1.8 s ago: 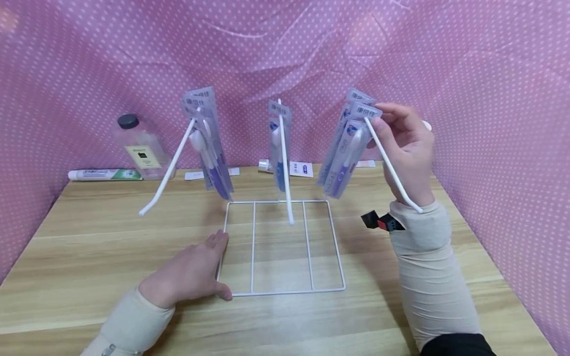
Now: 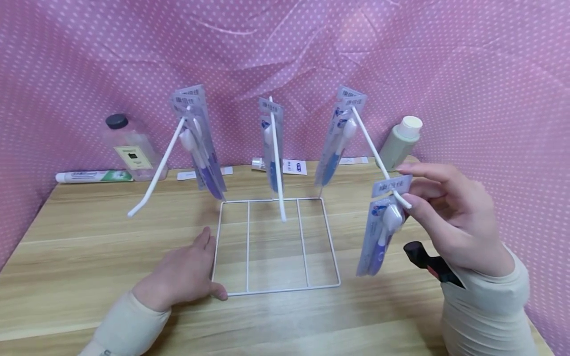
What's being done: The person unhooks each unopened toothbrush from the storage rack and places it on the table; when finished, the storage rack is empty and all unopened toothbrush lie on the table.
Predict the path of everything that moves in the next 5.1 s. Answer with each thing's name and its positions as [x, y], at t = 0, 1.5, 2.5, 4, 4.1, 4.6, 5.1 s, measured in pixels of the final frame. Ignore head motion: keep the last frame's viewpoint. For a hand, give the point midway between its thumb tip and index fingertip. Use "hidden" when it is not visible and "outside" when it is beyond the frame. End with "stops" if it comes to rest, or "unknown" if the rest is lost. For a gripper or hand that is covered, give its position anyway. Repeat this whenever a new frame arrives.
packaged purple toothbrush: [383, 226] [407, 194] [372, 224] [366, 232] stops
right hand: [396, 184] [412, 140] [356, 179] [362, 171] [365, 161] [378, 121] [364, 100]

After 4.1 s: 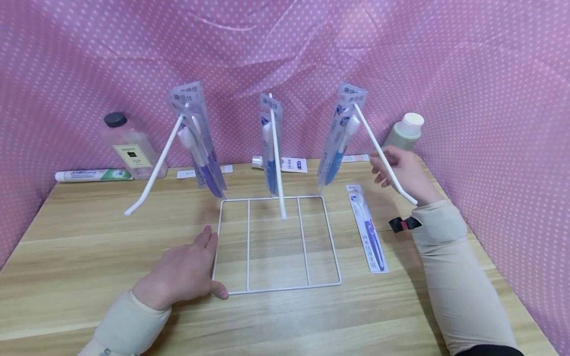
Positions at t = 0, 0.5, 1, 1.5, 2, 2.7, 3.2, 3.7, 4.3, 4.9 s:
packaged blue toothbrush: [340, 140] [340, 140] [340, 141] [343, 150] [355, 167] [372, 204] [387, 234] [398, 245] [422, 226] [385, 214]
right hand: [366, 159] [379, 118] [365, 97] [358, 103] [363, 119] [384, 157] [397, 185] [415, 197] [432, 166] [375, 169]

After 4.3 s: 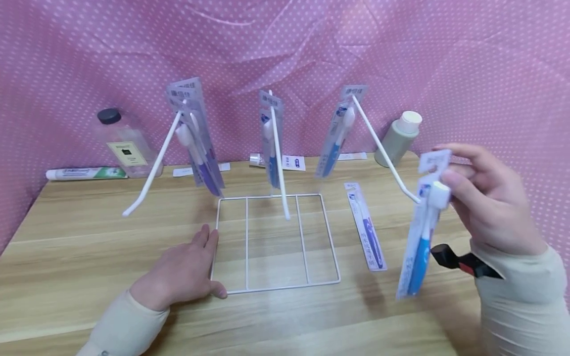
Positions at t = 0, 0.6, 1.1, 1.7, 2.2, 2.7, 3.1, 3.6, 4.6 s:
packaged blue toothbrush: [424, 224] [384, 212] [382, 219] [381, 223] stops
packaged blue toothbrush: [339, 133] [339, 133] [339, 133] [339, 133] [339, 133] [339, 133] [339, 133] [340, 132] [344, 150]
right hand: [434, 165] [373, 168] [368, 180] [366, 185] [368, 186] [367, 135] [369, 88] [363, 83] [355, 108]

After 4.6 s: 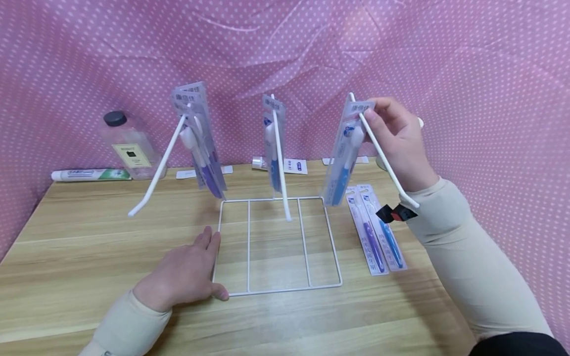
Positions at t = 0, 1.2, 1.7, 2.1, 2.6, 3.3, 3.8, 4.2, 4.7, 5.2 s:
packaged blue toothbrush: [347, 153] [373, 207] [383, 227] [388, 233] [405, 243] [414, 225] [411, 215] [406, 218] [400, 221] [398, 225]
right hand: [358, 112] [394, 161] [406, 183] [414, 189] [433, 200] [411, 164] [395, 165] [388, 174] [379, 180] [379, 183]

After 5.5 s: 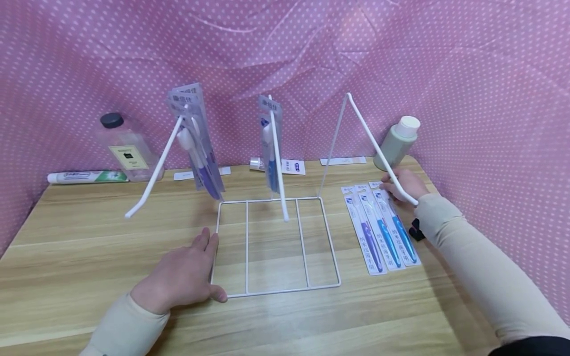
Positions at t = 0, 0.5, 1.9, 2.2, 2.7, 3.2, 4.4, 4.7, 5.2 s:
packaged blue toothbrush: [271, 146] [271, 146] [271, 146] [269, 146] [268, 167] [275, 196] [291, 265] [307, 289] [376, 264]
right hand: [377, 184] [377, 182] [282, 105] [272, 109] [274, 117] [279, 151] [295, 217] [306, 236] [365, 200]

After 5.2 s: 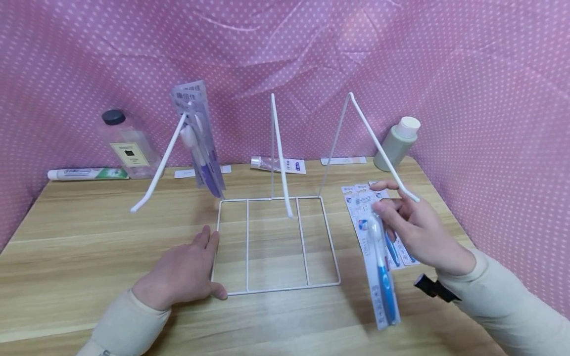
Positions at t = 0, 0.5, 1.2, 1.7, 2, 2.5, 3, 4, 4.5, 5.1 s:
packaged blue toothbrush: [376, 262] [408, 224] [413, 213] [413, 219] [412, 220] stops
right hand: [366, 199] [396, 170] [397, 171] [394, 176] [389, 179] [389, 179] [384, 172] [300, 260] stops

